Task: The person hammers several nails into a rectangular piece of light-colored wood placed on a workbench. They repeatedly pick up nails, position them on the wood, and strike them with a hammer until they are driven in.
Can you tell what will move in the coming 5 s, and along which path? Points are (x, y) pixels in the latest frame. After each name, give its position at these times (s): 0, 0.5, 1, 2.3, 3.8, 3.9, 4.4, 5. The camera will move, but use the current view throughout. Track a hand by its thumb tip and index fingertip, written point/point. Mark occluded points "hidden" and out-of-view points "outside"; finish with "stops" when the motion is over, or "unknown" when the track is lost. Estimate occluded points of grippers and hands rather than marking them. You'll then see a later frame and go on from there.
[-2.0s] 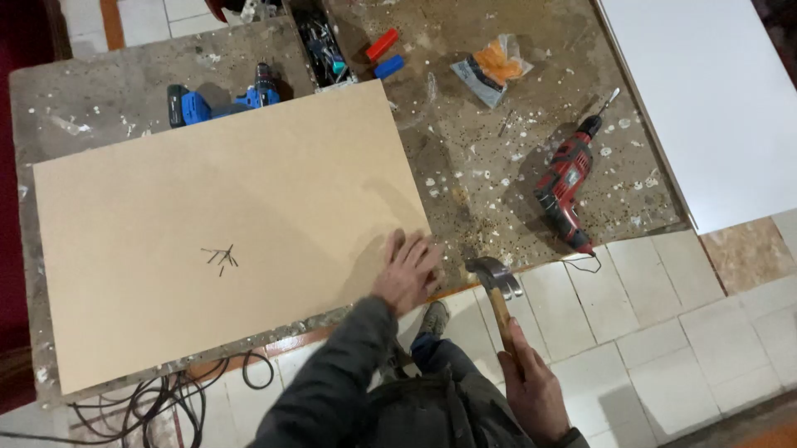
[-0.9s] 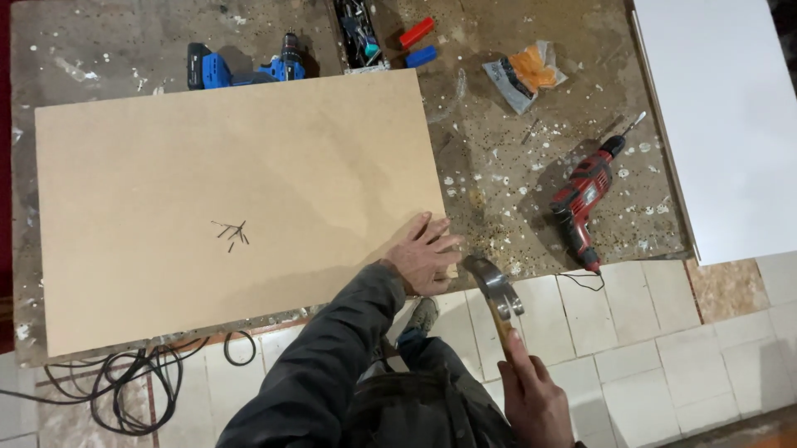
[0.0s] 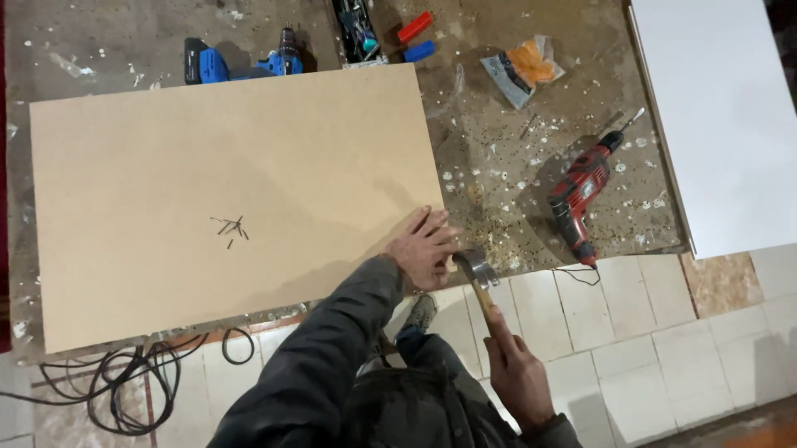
claw hammer with wooden handle: (487, 300) (510, 327) (488, 301) (492, 328) (231, 385) (222, 389) (109, 381) (80, 377)
small thin nail: hidden hidden hidden hidden (71, 358) (72, 350) (84, 343) (95, 334)
left hand: (443, 272)/(462, 244) (447, 277)/(463, 226) (449, 277)/(466, 221) (247, 212)/(248, 204) (91, 359)/(86, 356) (93, 354)/(90, 350) (95, 344)/(93, 339) (105, 337)/(101, 328)
right hand: (488, 345)/(496, 306) (503, 362)/(516, 338) (490, 343)/(497, 306) (498, 371)/(507, 341) (263, 421)/(243, 381) (252, 428)/(232, 388) (146, 418)/(119, 379) (117, 410)/(87, 378)

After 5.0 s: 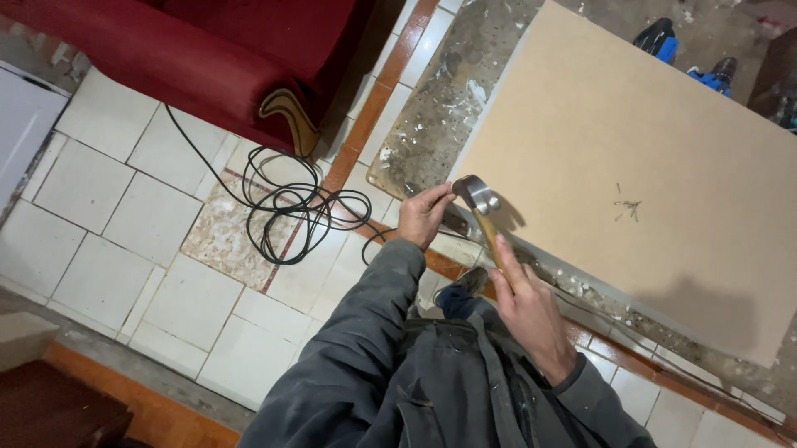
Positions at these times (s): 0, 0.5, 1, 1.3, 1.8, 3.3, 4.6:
claw hammer with wooden handle: (489, 229) (494, 227) (515, 237) (523, 244) (519, 245) (496, 233) (509, 240)
right hand: (493, 275)/(502, 235) (497, 274)/(507, 232) (517, 287)/(531, 246) (524, 295)/(539, 253) (522, 297)/(535, 256) (500, 281)/(511, 240) (512, 286)/(525, 246)

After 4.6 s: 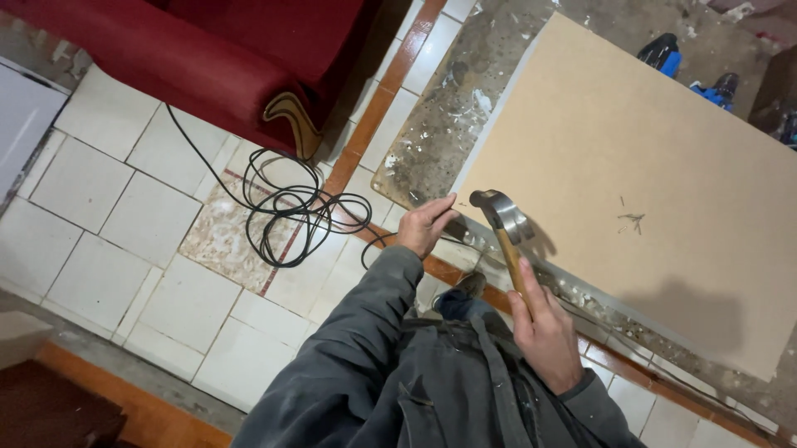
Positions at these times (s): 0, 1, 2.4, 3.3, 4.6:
claw hammer with wooden handle: (509, 249) (502, 238) (636, 359) (674, 394) outside
small thin nail: hidden hidden (692, 242) (743, 283) (775, 403)
left hand: (453, 213)/(452, 194) (451, 213)/(449, 198) (616, 245)/(629, 234) (629, 253)/(636, 240) (677, 357)/(693, 356)
right hand: (511, 295)/(525, 255) (504, 284)/(513, 246) (616, 407)/(652, 378) (662, 444)/(693, 415) outside

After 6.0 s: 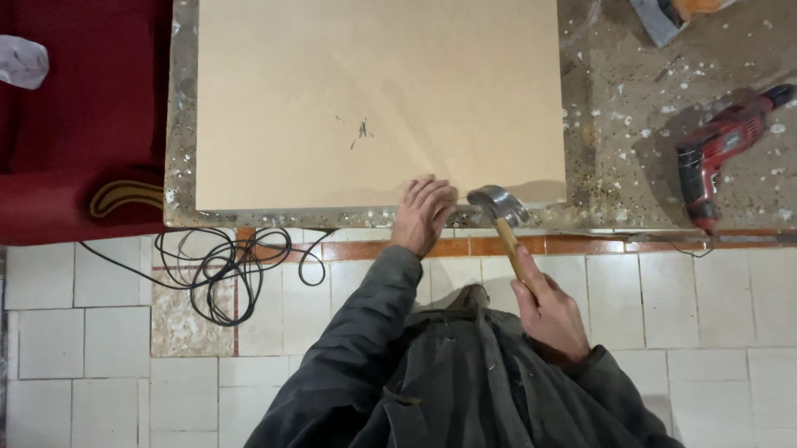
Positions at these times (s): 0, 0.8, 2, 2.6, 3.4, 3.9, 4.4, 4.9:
claw hammer with wooden handle: (508, 238) (509, 268) (506, 252) (499, 241) (486, 232) (503, 232) (494, 220) (500, 219)
left hand: (446, 205)/(444, 190) (428, 208)/(438, 185) (417, 212)/(424, 193) (415, 212)/(423, 192) (418, 208)/(424, 189) (420, 207)/(425, 188) (419, 204)/(417, 188) (364, 130)/(361, 126)
right hand: (514, 284)/(523, 245) (520, 300)/(528, 262) (513, 268)/(531, 241) (503, 268)/(513, 248) (502, 256)/(509, 244) (503, 259)/(512, 241) (497, 248)/(510, 241) (501, 245)/(512, 238)

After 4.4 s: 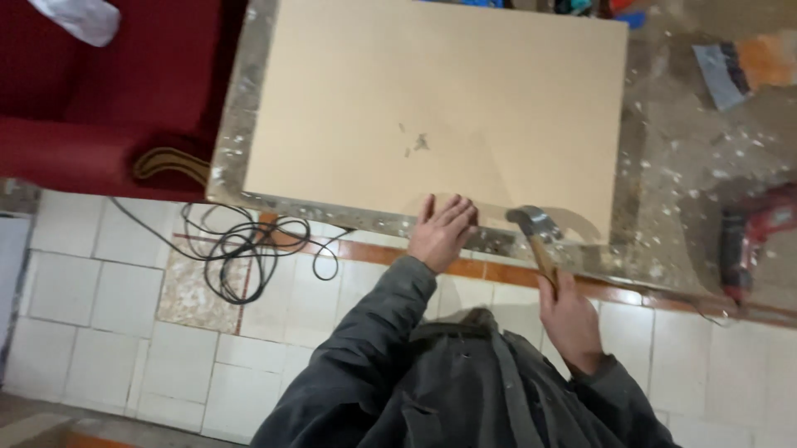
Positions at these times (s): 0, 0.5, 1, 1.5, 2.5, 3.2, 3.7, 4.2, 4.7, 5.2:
claw hammer with wooden handle: (542, 253) (549, 254) (554, 250) (555, 249) (551, 254) (550, 254) (493, 266) (471, 245) (474, 251) (466, 251)
left hand: (469, 223)/(471, 207) (428, 140)/(425, 136) (420, 138)/(409, 126) (432, 131)/(432, 120) (444, 209)/(448, 204) (444, 221)/(447, 217) (437, 219)/(439, 214) stops
right hand: (540, 282)/(553, 277) (546, 280)/(557, 274) (548, 281)/(559, 274) (548, 278)/(559, 273) (546, 279)/(561, 280) (544, 281)/(559, 275) (496, 297)/(508, 262) (476, 281)/(479, 244) (474, 285)/(478, 250) (473, 281)/(472, 248)

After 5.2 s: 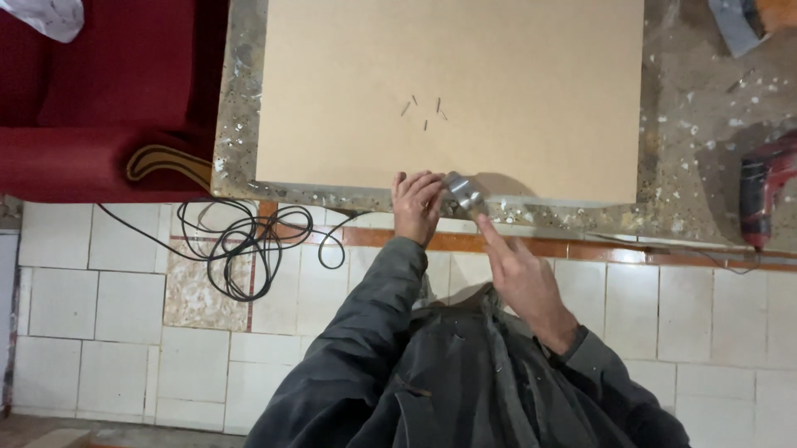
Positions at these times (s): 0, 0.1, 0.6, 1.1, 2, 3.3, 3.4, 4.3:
claw hammer with wooden handle: (479, 219) (485, 210) (496, 206) (503, 218) (499, 199) (533, 202) (530, 207) (516, 227)
small thin nail: (405, 109) (405, 109) (405, 109) (405, 109) (405, 109) (381, 188) (380, 207) (391, 181)
left hand: (442, 188)/(441, 185) (441, 188)/(442, 181) (422, 188)/(425, 176) (424, 188)/(425, 177) (426, 184)/(428, 171) (372, 205)/(369, 196) (373, 220)/(373, 216) (393, 185)/(396, 181)
right hand: (489, 248)/(486, 214) (493, 247)/(493, 213) (503, 245)/(503, 208) (506, 251)/(507, 217) (503, 229)/(504, 192) (535, 258)/(536, 247) (531, 258)/(532, 252) (504, 275)/(523, 256)

